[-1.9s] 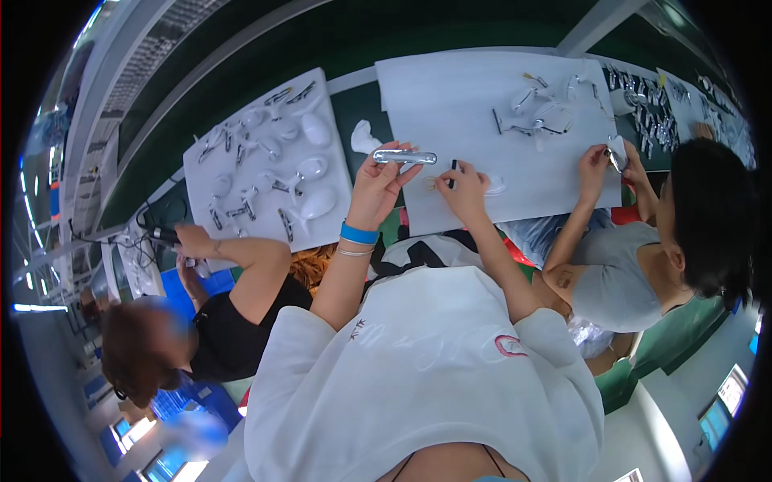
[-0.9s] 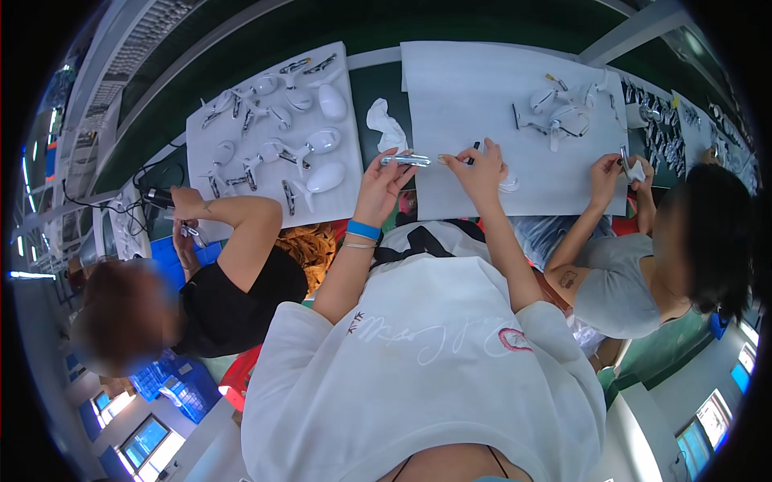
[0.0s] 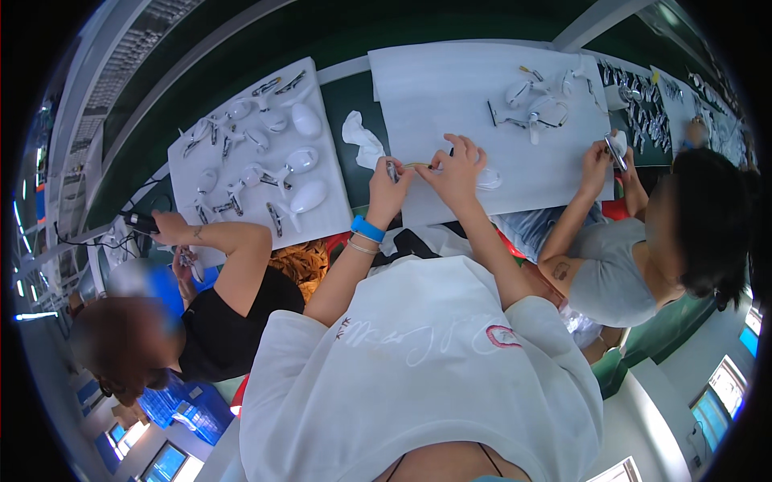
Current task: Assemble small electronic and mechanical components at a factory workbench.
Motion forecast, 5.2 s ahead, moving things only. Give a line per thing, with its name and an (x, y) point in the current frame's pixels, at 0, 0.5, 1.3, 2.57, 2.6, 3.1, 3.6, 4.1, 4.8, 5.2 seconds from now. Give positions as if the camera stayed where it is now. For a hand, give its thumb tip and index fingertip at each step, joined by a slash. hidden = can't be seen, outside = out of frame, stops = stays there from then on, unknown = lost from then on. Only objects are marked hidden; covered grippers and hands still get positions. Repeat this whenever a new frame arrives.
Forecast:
small circuit board with wired black battery: (429, 165) (411, 170) (414, 167) hidden hidden hidden (430, 167) stops
left hand: (412, 171)/(399, 167) (397, 175)/(395, 173) (386, 171)/(391, 159) (400, 180)/(399, 162) (400, 180)/(399, 161) (400, 178)/(400, 161) (396, 177)/(396, 162) (393, 173)/(396, 161) (379, 161)/(392, 158) (382, 162)/(394, 161)
right hand: (421, 169)/(439, 169) (407, 178)/(410, 168) (402, 169)/(409, 170) (402, 175)/(410, 176) (402, 175)/(410, 176) (398, 174)/(411, 174) (431, 163)/(432, 160) (430, 172)/(433, 171) stops

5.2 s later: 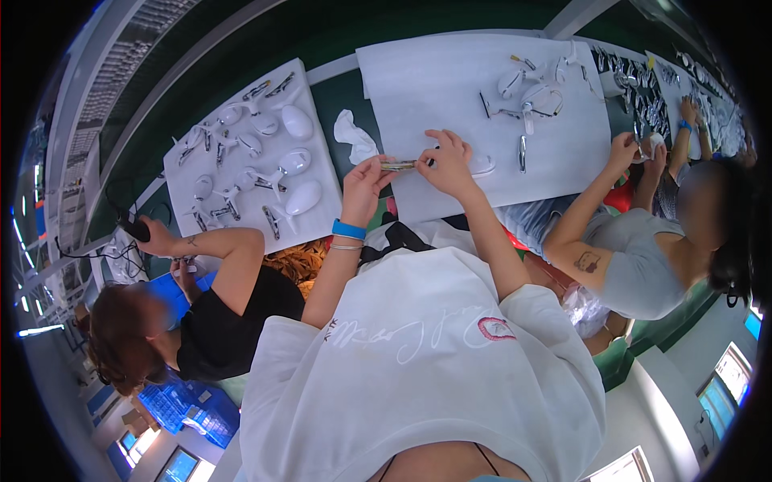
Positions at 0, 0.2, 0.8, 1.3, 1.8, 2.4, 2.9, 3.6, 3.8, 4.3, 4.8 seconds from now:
chrome handle shell: (397, 166) (399, 165) (398, 167) (398, 167) (397, 164) (397, 167) (398, 170) (399, 170) (399, 169) (410, 158) (417, 162)
small circuit board with wired black battery: (421, 163) (422, 162) (421, 164) (421, 164) (421, 162) (422, 164) (422, 165) (423, 165) (423, 164) (434, 159) (434, 174)
left hand: (375, 160)/(387, 158) (377, 161)/(389, 158) (374, 161)/(388, 158) (375, 162)/(388, 159) (372, 164)/(382, 159) (377, 169)/(381, 162) (377, 173)/(380, 169) (378, 175)/(381, 170) (377, 174)/(380, 166) (401, 160)/(400, 144) (406, 157)/(406, 139)
right hand: (420, 168)/(424, 168) (420, 166)/(424, 166) (421, 169)/(418, 166) (422, 169)/(421, 167) (421, 169)/(420, 167) (423, 168)/(420, 168) (422, 169)/(420, 169) (423, 168)/(421, 168) (423, 168)/(420, 169) (421, 154)/(421, 144) (411, 152)/(412, 146)

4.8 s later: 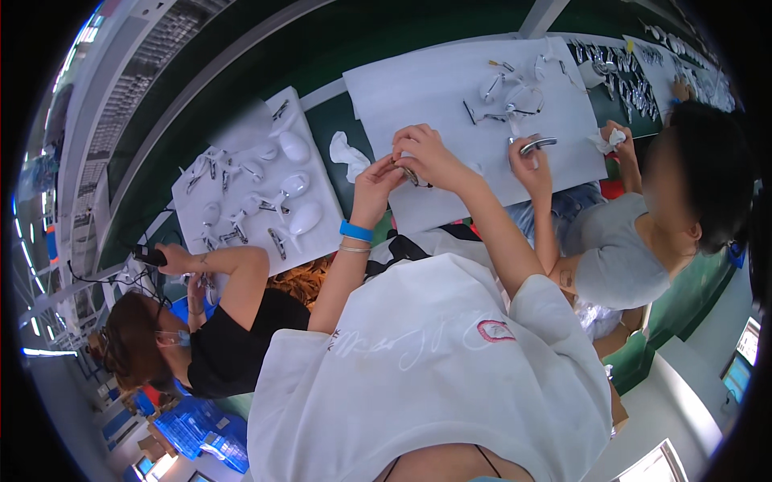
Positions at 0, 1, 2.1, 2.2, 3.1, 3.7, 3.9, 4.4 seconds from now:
small circuit board with wired black battery: (426, 184) (430, 190) (417, 187) (422, 186) (414, 188) (418, 179) (419, 176) (422, 169)
left hand: (398, 171)/(397, 154) (398, 168)/(400, 153) (394, 169)/(394, 158) (390, 169)/(391, 159) (387, 172)/(390, 160) (382, 176)/(385, 164) (385, 177)/(391, 170) (383, 174)/(389, 169)
right hand: (402, 165)/(401, 159) (406, 162)/(403, 159) (401, 165)/(404, 158) (402, 163)/(404, 155) (398, 164)/(398, 159) (401, 166)/(401, 164) (397, 169)/(397, 164) (414, 178)/(409, 173)

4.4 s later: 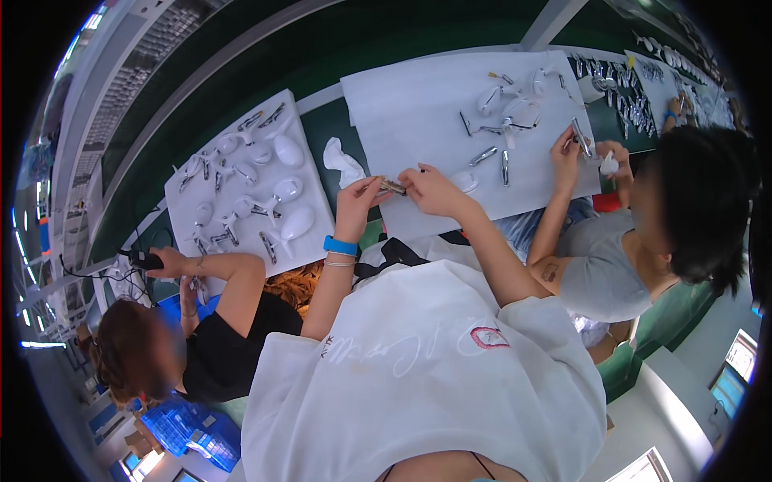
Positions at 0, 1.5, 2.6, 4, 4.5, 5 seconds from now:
chrome handle shell: (392, 187) (387, 187) (376, 178) (385, 186) stops
small circuit board with wired black battery: (416, 178) hidden hidden (401, 185) stops
left hand: (377, 182)/(383, 178) (378, 187)/(379, 168) (381, 187)/(381, 167) (368, 187)/(368, 187) stops
right hand: (407, 188)/(403, 182) (382, 182)/(382, 179) (379, 179)/(381, 174) (402, 192)/(394, 181) stops

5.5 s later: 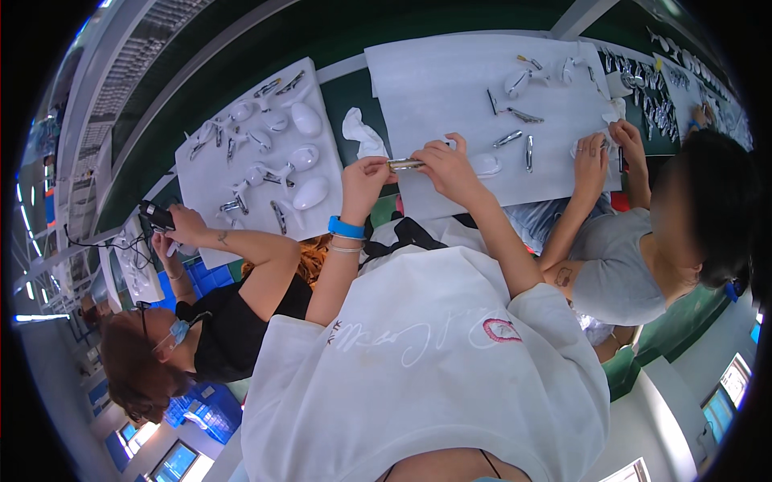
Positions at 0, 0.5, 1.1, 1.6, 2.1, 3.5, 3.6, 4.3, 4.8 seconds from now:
chrome handle shell: (404, 164) (405, 162) (404, 166) (404, 169) (407, 170) (407, 174) (405, 172) (404, 175) (426, 174)
small circuit board with wired black battery: (422, 164) (423, 161) (422, 163) (422, 166) (432, 165) (434, 167) (440, 163) (443, 158) (435, 155)
white oval plastic housing with stem: (485, 165) (485, 165) (485, 165) (485, 165) (485, 165) (485, 165) (485, 165) (449, 169) (433, 151)
left hand: (386, 165)/(389, 162) (386, 165)/(390, 159) (385, 170)/(390, 164) (384, 171)/(387, 168) (382, 171)/(387, 167) (384, 176)/(389, 172) (383, 174)/(388, 171) (383, 174)/(390, 171) (429, 189)/(426, 168)
right hand: (423, 169)/(417, 160) (424, 167)/(418, 157) (423, 170)/(416, 160) (422, 174)/(415, 164) (435, 168)/(432, 167) (439, 173)/(434, 167) (456, 172)/(445, 152) (463, 173)/(461, 160) (449, 166)/(451, 155)

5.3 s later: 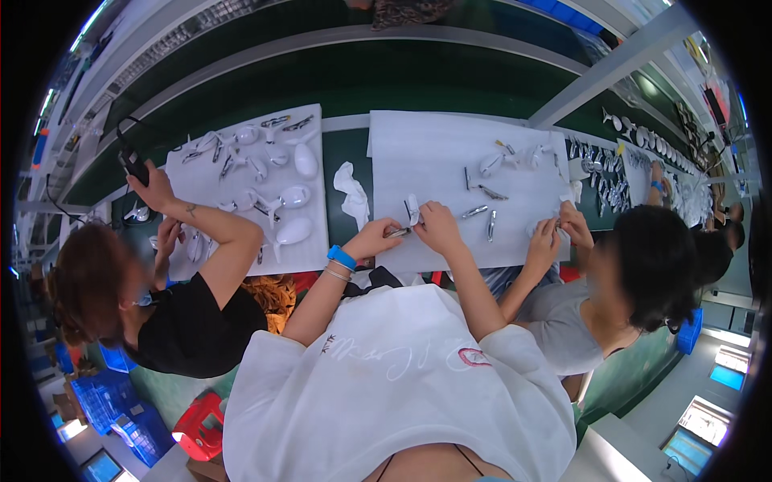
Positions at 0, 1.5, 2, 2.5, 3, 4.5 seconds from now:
chrome handle shell: (397, 233) hidden (379, 230) (377, 231) (387, 212) (385, 205)
white oval plastic housing with stem: (415, 211) hidden (406, 224) (423, 231) stops
left hand: (398, 243)/(398, 229) (400, 226)/(406, 230) (382, 219)/(390, 221) (378, 220)/(387, 219) (387, 216)/(391, 207) (379, 215)/(387, 201)
right hand: (418, 225)/(423, 218) (398, 230)/(408, 223) (403, 238)/(398, 213) (409, 219)/(403, 212) (404, 216)/(404, 212) (402, 212)/(402, 208)

